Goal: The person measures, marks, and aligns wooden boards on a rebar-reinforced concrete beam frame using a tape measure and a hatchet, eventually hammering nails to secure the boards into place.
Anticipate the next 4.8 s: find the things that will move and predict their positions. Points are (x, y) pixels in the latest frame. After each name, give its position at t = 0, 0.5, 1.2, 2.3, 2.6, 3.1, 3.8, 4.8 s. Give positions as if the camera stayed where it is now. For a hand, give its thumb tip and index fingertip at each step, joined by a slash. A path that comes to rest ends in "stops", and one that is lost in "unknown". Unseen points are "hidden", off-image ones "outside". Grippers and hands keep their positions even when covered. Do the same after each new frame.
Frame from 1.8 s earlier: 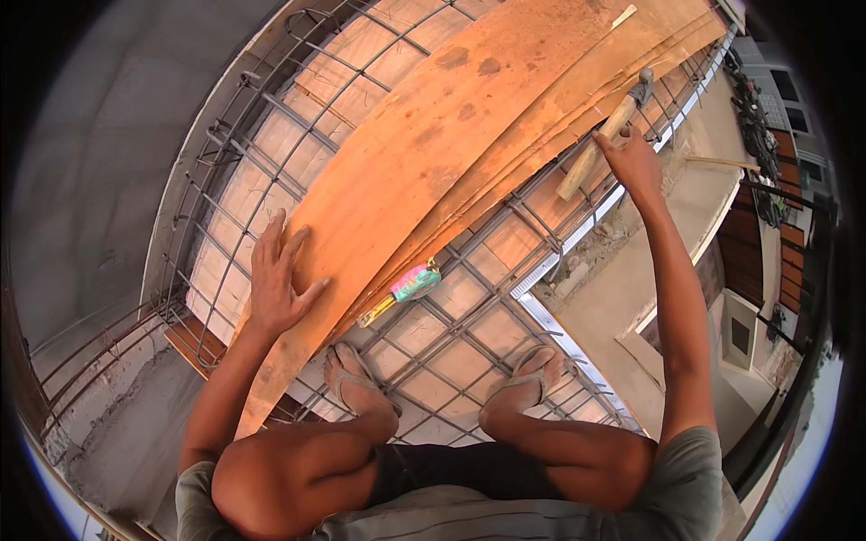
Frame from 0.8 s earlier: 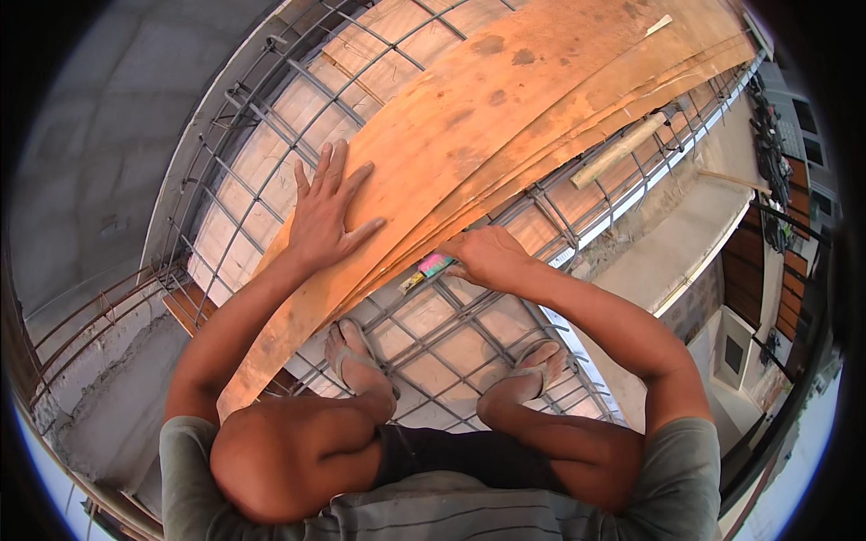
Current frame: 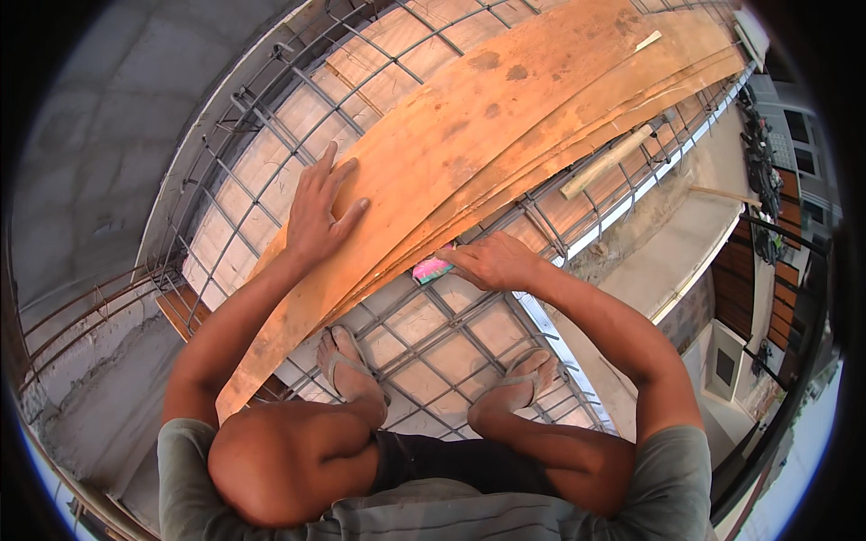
teal and pink tape measure: (433, 269) (416, 192) (451, 209) (612, 168) (613, 170) (612, 178) (600, 159) (590, 150)
long plywood board: (436, 151) (436, 151) (436, 151) (521, 116) (544, 123) stops
left hand: (365, 201)/(353, 161) (383, 216)/(392, 176) (389, 203)/(371, 192) (422, 196)/(408, 155) (455, 184)/(456, 140) (558, 115)/(559, 87) (555, 104)/(553, 82) (546, 93)/(545, 72)
right hand: (459, 269)/(448, 251) (426, 193)/(427, 173) (444, 230)/(459, 199) (597, 139)/(591, 152) (599, 143)/(594, 151) (601, 148)/(599, 158) (594, 86)/(585, 80) (562, 83)/(560, 76)

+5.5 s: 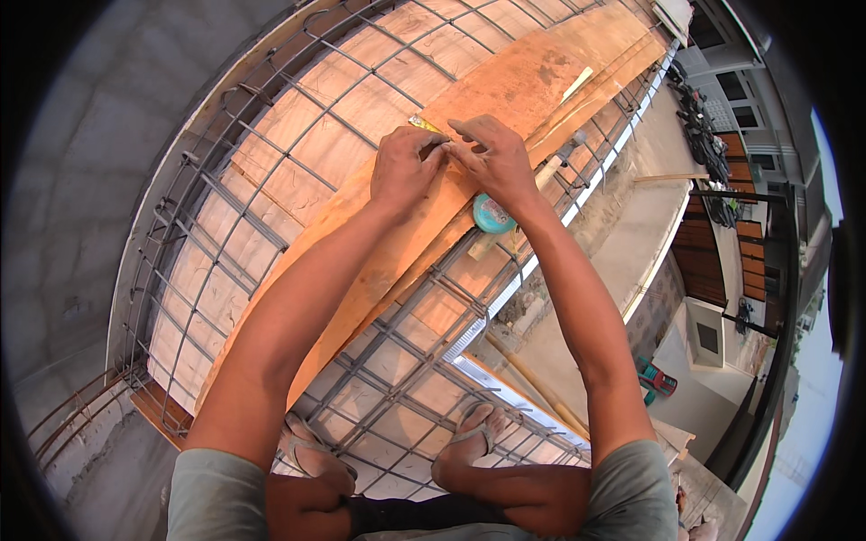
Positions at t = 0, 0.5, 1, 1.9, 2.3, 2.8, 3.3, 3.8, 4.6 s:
hatchet with wooden handle: (543, 179) (543, 179) (557, 207) (486, 175) (485, 176) (557, 159) (558, 177) (557, 180) (474, 203)
right hand: (454, 144)/(455, 132) (536, 174)/(554, 187) (566, 172)/(582, 174) (496, 174)/(507, 148) (495, 172)/(502, 147) (551, 149)/(564, 137) (548, 172)/(578, 154) (543, 178)/(564, 162) (485, 190)/(471, 173)

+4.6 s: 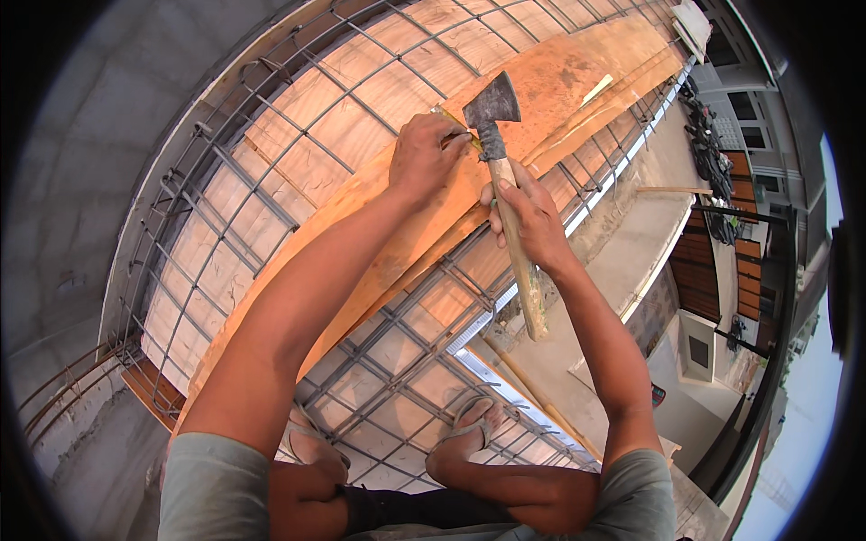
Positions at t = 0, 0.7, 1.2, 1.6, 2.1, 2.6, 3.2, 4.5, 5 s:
hatchet with wooden handle: (505, 189) (548, 174) (572, 200) (571, 186) (542, 205) stops
teal and pink tape measure: (510, 203) (510, 203) (510, 203) (510, 203) (512, 194) (528, 127) (510, 78) (475, 41) (475, 41)
long plywood board: (433, 216) (433, 216) (433, 216) (433, 216) (433, 216) (413, 191) (401, 187) (478, 218) (478, 218)
left hand: (467, 140)/(462, 136) (452, 139)/(453, 132) (449, 153)/(447, 126) (441, 174)/(430, 143) (429, 193)/(414, 158) (381, 227)/(338, 190) (361, 235)/(321, 199) (323, 190)/(290, 154) (339, 194)/(311, 155)
right hand: (501, 183)/(487, 165) (537, 155)/(539, 136) (567, 186)/(573, 179) (574, 181)/(592, 162) (517, 170)/(536, 145) (533, 94)/(530, 103) (562, 88)/(542, 87) (485, 454)/(503, 460) (461, 489)/(464, 482)

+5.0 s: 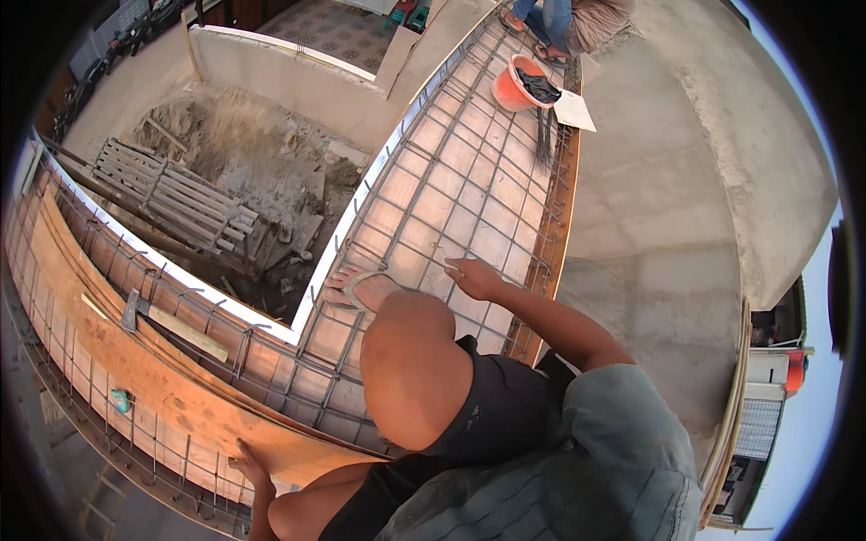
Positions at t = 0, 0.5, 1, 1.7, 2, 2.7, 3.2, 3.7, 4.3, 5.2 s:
black plastic bag: (537, 87) (537, 87) (537, 87) (528, 83) (554, 72) (554, 72) (547, 67) (516, 94) (510, 104) (538, 89)
left hand: (240, 439)/(232, 456) (235, 436)/(230, 450) (252, 408)/(236, 420) (252, 342)/(235, 349) (246, 326)/(232, 335) (258, 316)/(247, 325) (267, 318)/(261, 325) (289, 322)/(286, 327) (333, 278)/(328, 284) (409, 227)/(388, 239)
right hand: (448, 270)/(449, 259) (532, 248)/(534, 246) (542, 91)/(540, 89) (535, 91)/(533, 80) (534, 100)/(529, 91) (560, 82)/(565, 78) (541, 77)/(538, 76) (517, 93)/(514, 88) (516, 101)/(515, 99) (555, 79)/(551, 79)

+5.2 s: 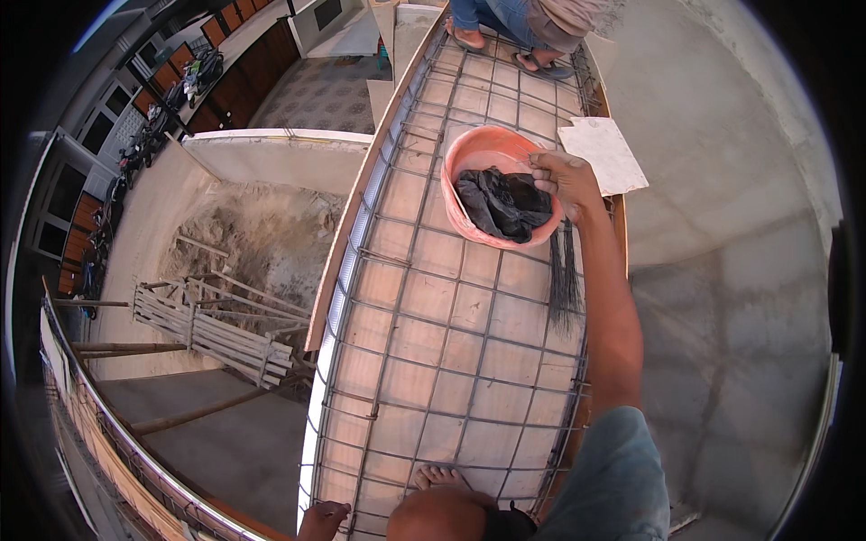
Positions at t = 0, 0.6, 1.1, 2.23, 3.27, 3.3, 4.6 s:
black plastic bag: (502, 203) (502, 203) (502, 203) (517, 186) (504, 202) stops
handful of nails: (536, 165) (348, 411) hidden (373, 449) (378, 406) (378, 395) outside
left hand: (350, 510)/(342, 505) (307, 386)/(338, 369) (331, 415)/(342, 430) (353, 421)/(368, 430) (345, 379)/(366, 362) (344, 370)/(366, 350) outside
right hand: (536, 161)/(531, 162) (349, 419)/(338, 411) (537, 166)/(536, 164) (527, 183)/(527, 182) (461, 226)/(455, 220) (447, 247)/(441, 240) outside

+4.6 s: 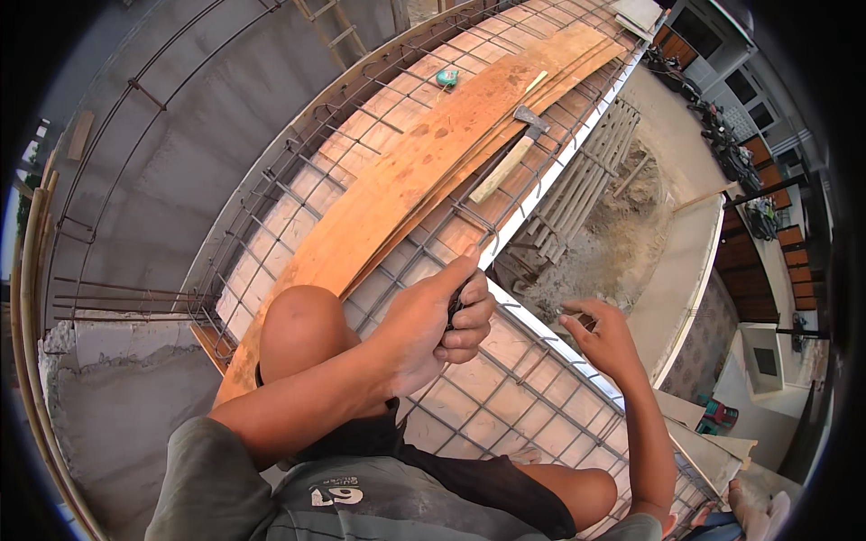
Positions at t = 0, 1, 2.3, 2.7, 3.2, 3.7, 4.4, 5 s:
long plywood board: (399, 183) (325, 180) hidden hidden hidden hidden hidden hidden
left hand: (471, 244)/(465, 301) (313, 223)/(303, 283) outside unknown
right hand: (566, 320)/(568, 306) (342, 276)/(322, 254) unknown

